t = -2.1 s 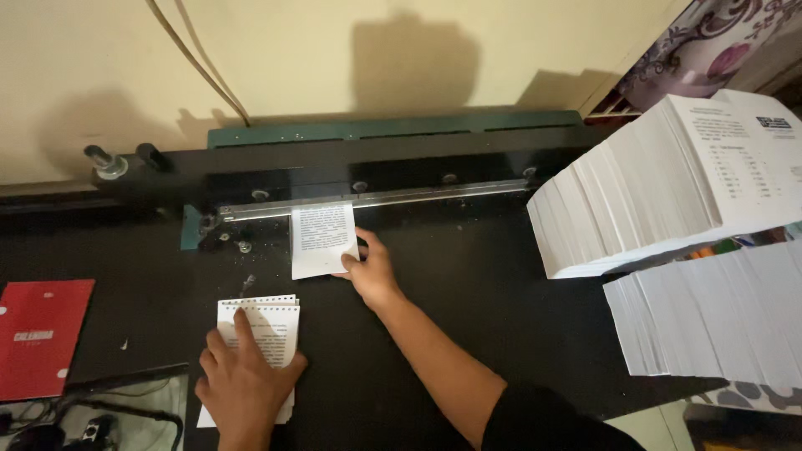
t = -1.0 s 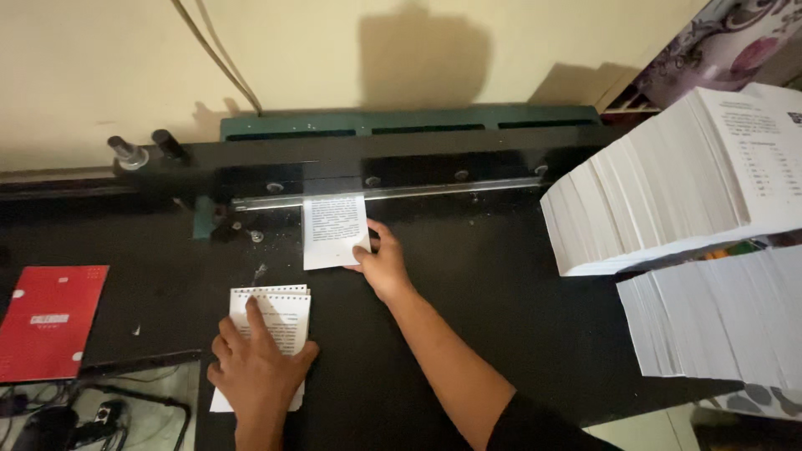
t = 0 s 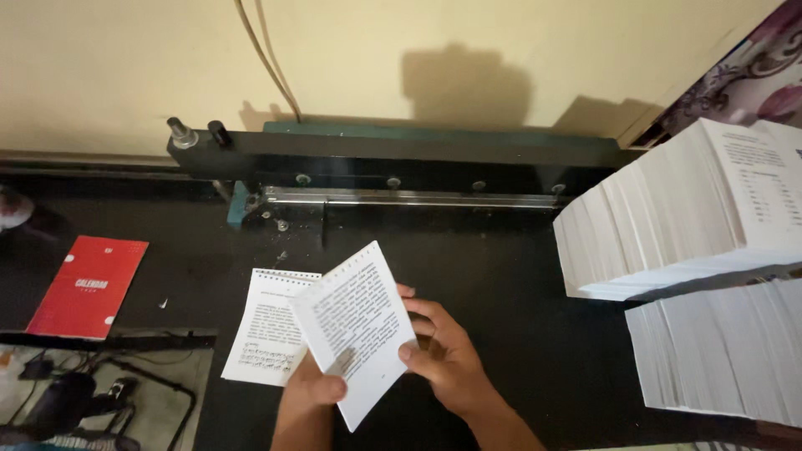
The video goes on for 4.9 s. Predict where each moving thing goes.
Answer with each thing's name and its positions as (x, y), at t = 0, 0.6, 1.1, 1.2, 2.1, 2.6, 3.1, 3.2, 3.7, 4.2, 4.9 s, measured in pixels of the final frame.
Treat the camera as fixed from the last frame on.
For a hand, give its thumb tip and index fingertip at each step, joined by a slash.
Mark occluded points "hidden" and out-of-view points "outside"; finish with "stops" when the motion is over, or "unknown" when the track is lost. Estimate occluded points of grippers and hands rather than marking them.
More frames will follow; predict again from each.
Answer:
bundle of printed white pages: (356, 330) (277, 319) hidden hidden hidden hidden hidden hidden (274, 315) stops
bundle of pages with a printed table: (758, 184) (758, 184) (758, 184) (758, 184) (764, 183) (755, 182) (579, 173) (534, 221) (505, 301) (519, 313) (521, 340)
left hand: (349, 390)/(389, 291) (318, 333)/(262, 317) (461, 256)/(439, 234) (485, 249)/(471, 230) (753, 188)/(719, 161) (736, 192)/(704, 161) (556, 216)/(562, 186) (517, 252)/(524, 217) (506, 313)/(502, 295) (509, 317)/(513, 301) (522, 337)/(532, 314)
right hand: (400, 356)/(399, 312) (508, 344)/(500, 338) outside outside outside outside outside/(800, 389) (644, 340)/(670, 302) (514, 327)/(515, 302) (573, 343)/(534, 324) (648, 320)/(654, 336)

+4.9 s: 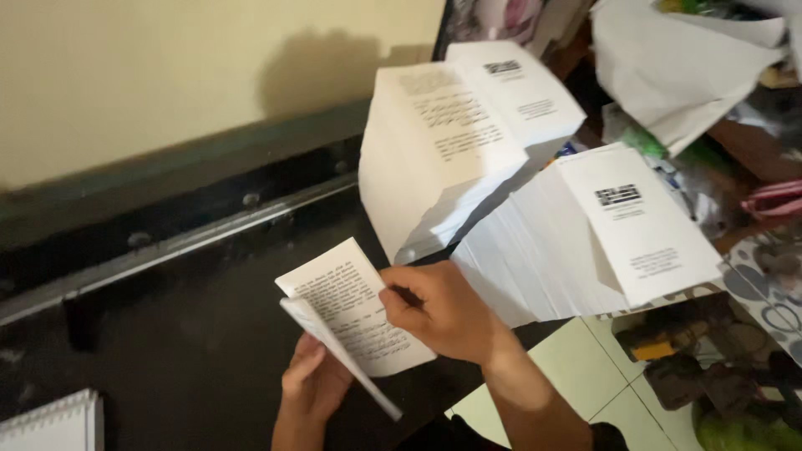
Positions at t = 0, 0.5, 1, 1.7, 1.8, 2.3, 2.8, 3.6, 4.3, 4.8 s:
bundle of pages with a printed table: (336, 351) (260, 341) (182, 356) (129, 352) (103, 355) (92, 338) (96, 314) (84, 316) (99, 329) outside
bundle of pages with Latin and Arabic text: (356, 307) (462, 109) (450, 123) stops
left hand: (325, 354)/(338, 319) (258, 364)/(256, 341) (182, 381)/(176, 362) (145, 376)/(147, 355) (108, 375)/(118, 351) outside outside outside outside outside/(79, 403)
right hand: (387, 303)/(398, 316) (512, 90)/(503, 89) (274, 324)/(268, 280) (190, 389)/(208, 332) (168, 390)/(187, 335) (143, 358)/(155, 322) (140, 329)/(152, 294) (129, 332)/(140, 297) (152, 344)/(157, 305) (140, 437)/(147, 372)

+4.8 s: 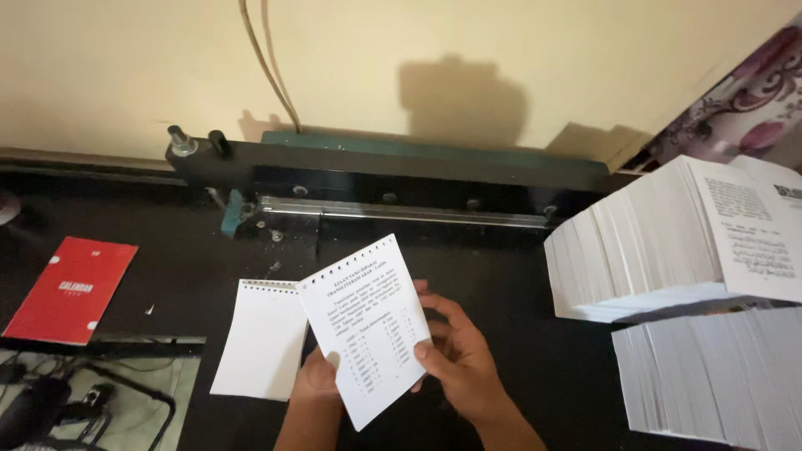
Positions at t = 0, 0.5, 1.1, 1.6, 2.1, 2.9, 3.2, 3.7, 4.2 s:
bundle of pages with a printed table: (366, 328) (255, 339) hidden hidden hidden hidden hidden hidden hidden
bundle of pages with Latin and Arabic text: (746, 225) (746, 225) (746, 225) (734, 236) (718, 229) (707, 229) (691, 201) (727, 207) (645, 179)
left hand: (352, 366)/(381, 306) (312, 354)/(246, 343) (474, 265)/(480, 251) (716, 231)/(678, 210) (733, 224)/(688, 205) (714, 231)/(688, 207) (693, 220)/(672, 196) (707, 227)/(707, 203) (634, 203)/(628, 179)
right hand: (417, 353)/(417, 308) (564, 322)/(559, 303) outside outside/(789, 283) (797, 267)/(780, 273) outside/(792, 266) outside outside (776, 247)/(764, 242)

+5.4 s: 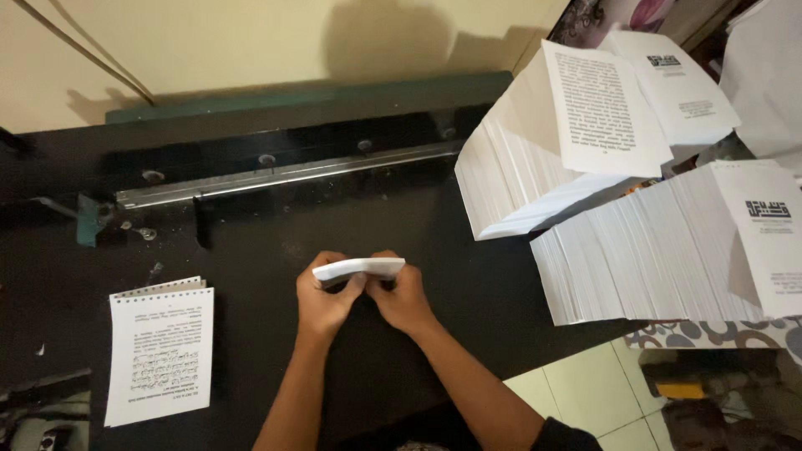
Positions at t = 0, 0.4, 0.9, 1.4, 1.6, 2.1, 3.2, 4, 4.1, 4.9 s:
bundle of pages with Latin and Arabic text: (358, 268) (324, 254) (262, 252) (233, 222) (232, 223) (230, 222) (258, 241) (183, 307) (159, 329) hidden
left hand: (365, 285)/(355, 275) (337, 272)/(330, 261) (173, 312)/(114, 309) (202, 351)/(116, 334) (215, 349)/(121, 333) (205, 354)/(119, 328) (194, 332)/(118, 310) (231, 332)/(179, 307) (214, 337)/(142, 318) (436, 153)/(437, 136)
right hand: (367, 286)/(368, 278) (361, 288)/(371, 249) (289, 277)/(297, 253) (255, 245)/(263, 222) (252, 244)/(259, 221) (250, 246)/(261, 221) (286, 270)/(292, 242) (406, 289)/(391, 265) (434, 275)/(422, 262) (768, 151)/(745, 144)

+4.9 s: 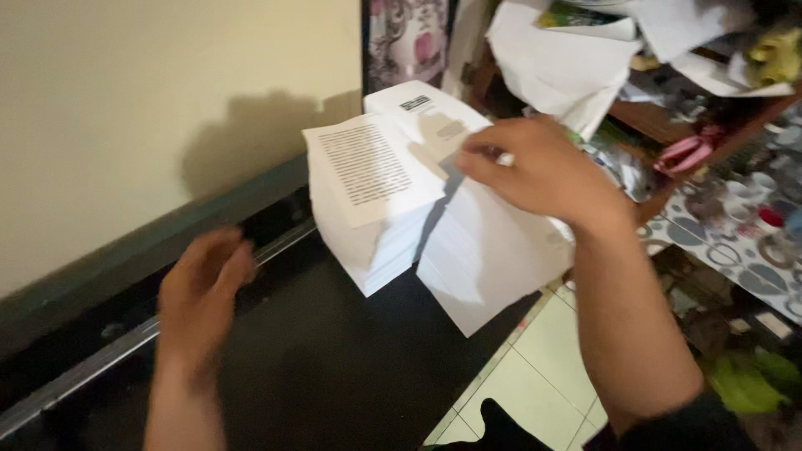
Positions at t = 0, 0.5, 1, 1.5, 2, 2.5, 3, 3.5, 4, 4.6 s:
bundle of pages with dense text: (371, 168) (366, 169) (325, 186) (294, 338) (303, 363) (310, 345) (311, 344) (191, 371) (119, 426) (111, 402)
left hand: (245, 261)/(245, 243) (341, 175)/(331, 170) (300, 207)/(303, 188) (261, 371)/(252, 353) (299, 383)/(273, 355) (310, 364)/(295, 356) (311, 361)/(300, 356) (209, 395)/(199, 380) outside outside
right hand: (462, 165)/(459, 159) (424, 179)/(434, 197) (438, 135)/(420, 134) (317, 367)/(315, 316) (315, 375)/(314, 353) (315, 365)/(318, 344) (321, 361)/(317, 351) (237, 397)/(232, 346) outside/(154, 407) (124, 425)/(136, 385)

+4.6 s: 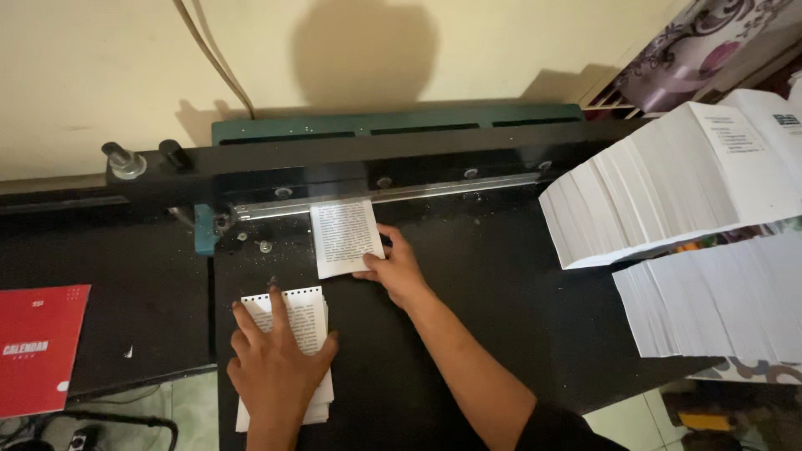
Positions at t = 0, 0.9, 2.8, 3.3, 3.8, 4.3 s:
bundle of pages with a contents list: (749, 157) (749, 157) (749, 157) (749, 157) (730, 167) (724, 169)
left hand: (336, 341)/(272, 295) (336, 346)/(274, 297) (475, 222)/(464, 221) (753, 184)/(690, 160) (777, 179)/(715, 156) (767, 182)/(728, 158)
right hand: (366, 262)/(375, 235) (367, 263)/(374, 236) outside outside outside/(794, 184) outside/(788, 184)

